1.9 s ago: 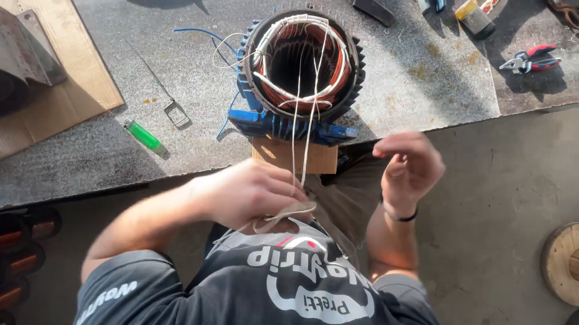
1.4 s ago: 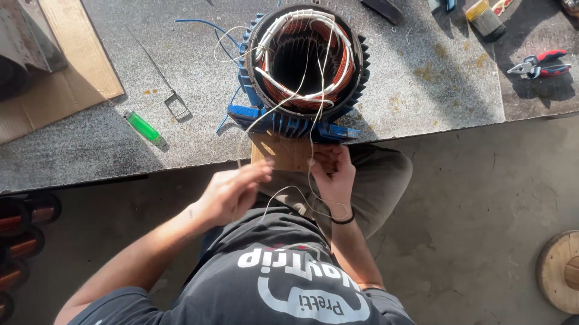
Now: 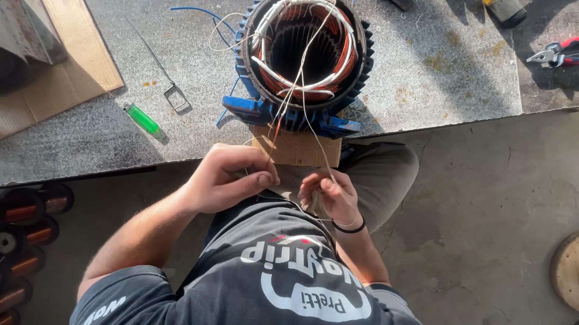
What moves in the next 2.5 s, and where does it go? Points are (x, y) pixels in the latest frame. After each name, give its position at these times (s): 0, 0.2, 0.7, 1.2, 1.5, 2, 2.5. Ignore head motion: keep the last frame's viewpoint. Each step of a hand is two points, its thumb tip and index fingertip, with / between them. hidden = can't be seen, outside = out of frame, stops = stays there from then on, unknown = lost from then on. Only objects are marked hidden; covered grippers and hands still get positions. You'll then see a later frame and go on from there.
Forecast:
white lacing string: (318, 144) (294, 145) (341, 152) (401, 165) (386, 180) (351, 143) (362, 148)
copper wire needle: (276, 134) hidden hidden hidden hidden hidden (363, 238)
left hand: (273, 179)/(274, 179) (321, 206)/(323, 200) (320, 243)/(313, 232) (367, 197)/(404, 159) (383, 192)/(392, 180) (308, 197)/(315, 190) (260, 163)/(249, 164)
right hand: (326, 182)/(307, 182) (295, 186)/(296, 179) (321, 200)/(331, 187) outside outside (326, 167)/(314, 167) (360, 173)/(338, 178)

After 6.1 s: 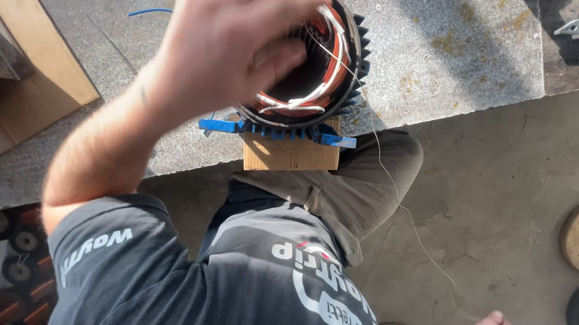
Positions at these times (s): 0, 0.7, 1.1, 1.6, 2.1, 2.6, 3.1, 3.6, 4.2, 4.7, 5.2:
white lacing string: (398, 199) (374, 160) (360, 152) (335, 119) (284, 17) (299, 26) (302, 32) (306, 33) (281, 8) (281, 37) (281, 62)
copper wire needle: hidden (360, 207) (357, 198) (399, 133) (311, 71) (335, 25) outside outside outside outside (243, 143)
left hand: (286, 51)/(308, 10) (334, 217)/(341, 207) (340, 180)/(329, 207) (291, 210)/(307, 200) (266, 200)/(270, 197) (266, 197)/(273, 195) (266, 198)/(272, 197) (268, 199)/(274, 198) (270, 201)/(276, 199) (269, 198)/(274, 195) (269, 196)/(275, 194)
right hand: (517, 303)/(517, 301) (377, 216)/(387, 217) (364, 217)/(378, 220) (386, 110)/(406, 125) (303, 20)/(303, 13) (321, 4)/outside outside outside outside (298, 53)/(299, 52) (290, 230)/(295, 213)

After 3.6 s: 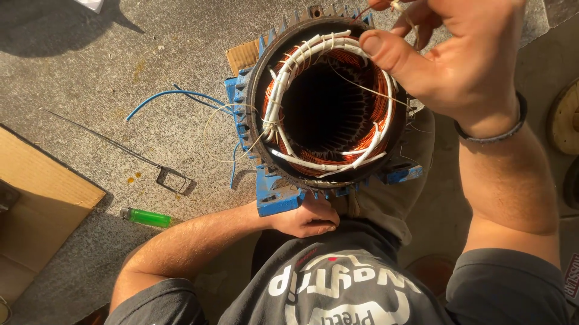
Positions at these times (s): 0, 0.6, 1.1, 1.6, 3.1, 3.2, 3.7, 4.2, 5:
white lacing string: (375, 92) (364, 87) (371, 114) (383, 160) (403, 144) (399, 145) (435, 157) (408, 146) (422, 144)
copper wire needle: (365, 11) (364, 11) (362, 11) (394, 254) hidden hidden hidden hidden hidden
left hand: (330, 231)/(334, 227) (332, 232)/(336, 227) (333, 231)/(336, 226) (329, 227)/(333, 223) (388, 236)/(386, 233) (394, 233)/(392, 227) (407, 100)/(453, 64) (367, 66)/(423, 5) (367, 37)/(354, 3)
right hand: (384, 34)/(390, 16) (375, 69)/(397, 31) (351, 103)/(357, 103) (465, 312)/(455, 290) (451, 218)/(437, 221) (458, 222)/(442, 225) (448, 211)/(434, 211) (429, 195)/(420, 198) (459, 206)/(448, 207)

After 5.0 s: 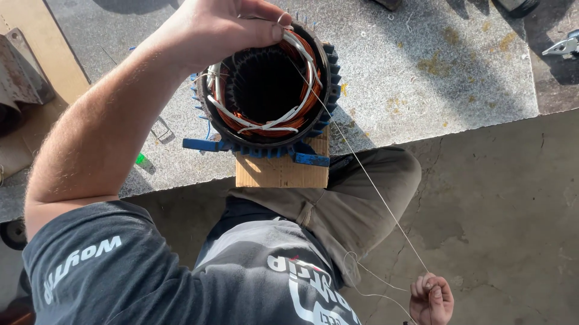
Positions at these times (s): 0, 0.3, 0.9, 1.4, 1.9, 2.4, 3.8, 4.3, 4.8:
white lacing string: (366, 173) (366, 174) (372, 180) (384, 186) (387, 185) (352, 158) (354, 161) (307, 85) (303, 71)
copper wire needle: hidden hidden hidden hidden hidden hidden (380, 187) (328, 91) (323, 69)
left hand: (278, 39)/(281, 19) (280, 39)/(301, 17) (275, 33)/(283, 16) (272, 34)/(279, 16) (258, 41)/(261, 23) (326, 259)/(346, 237) (272, 272)/(313, 245) (156, 31)/(156, 24) (248, 101)/(250, 49)
right hand: (439, 291)/(428, 288) (431, 281)/(423, 281) (449, 295)/(440, 291) (481, 312)/(468, 310) outside (399, 254)/(397, 254) (383, 194)/(394, 206) (314, 44)/(317, 55) (318, 52)/(312, 48)

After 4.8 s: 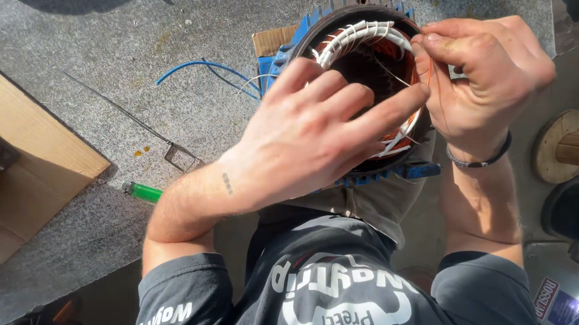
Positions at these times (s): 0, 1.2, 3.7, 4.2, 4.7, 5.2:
white lacing string: (394, 76) (408, 94) hidden (446, 98) (387, 172) (398, 171)
copper wire needle: (431, 74) (436, 86) hidden (399, 129) (497, 183) (540, 207)
left hand: (384, 146)/(421, 90) (346, 85)/(350, 51) (342, 83)/(340, 80) (341, 190)/(339, 187) (411, 258)/(453, 222) (440, 265)/(436, 254)
right hand: (430, 54)/(433, 53) (438, 67)/(444, 58) unknown

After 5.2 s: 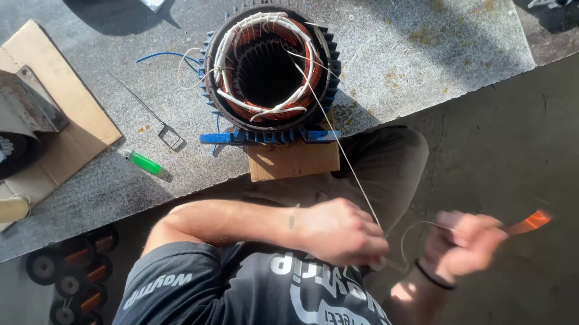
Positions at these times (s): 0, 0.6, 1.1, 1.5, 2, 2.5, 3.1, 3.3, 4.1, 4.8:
blue electric motor stator with copper windings: (269, 70) (269, 70) (269, 70) (269, 70) (269, 70) (274, 73) (270, 78) (266, 81) (280, 86) (280, 86)
white lacing string: (348, 164) (380, 149) (368, 155) (360, 153) (373, 161) (329, 83) (345, 144) (359, 161) (333, 168) (317, 171)
copper wire needle: (527, 223) (528, 231) (530, 236) (401, 162) (471, 183) (384, 139) hidden hidden hidden (304, 148)
brown cardboard pad: (293, 161) (293, 161) (293, 161) (293, 161) (293, 161) (293, 161) (311, 154) (321, 139) stops
left hand: (371, 258)/(369, 246) (359, 221)/(387, 209) (389, 226)/(399, 220) (371, 239)/(389, 237) (284, 195)/(310, 188) (212, 20)/(246, 11) (173, 79)/(208, 40) (172, 109)/(193, 66) (312, 211)/(331, 197) (284, 163)/(292, 143)
right hand: (500, 238)/(463, 234) (455, 242)/(425, 244) (509, 249)/(472, 231) (388, 195)/(369, 192) (432, 174)/(412, 175) (336, 144)/(351, 138) (366, 105)/(374, 109) (359, 85)/(376, 84) (353, 238)/(346, 228) (331, 166)/(363, 155)

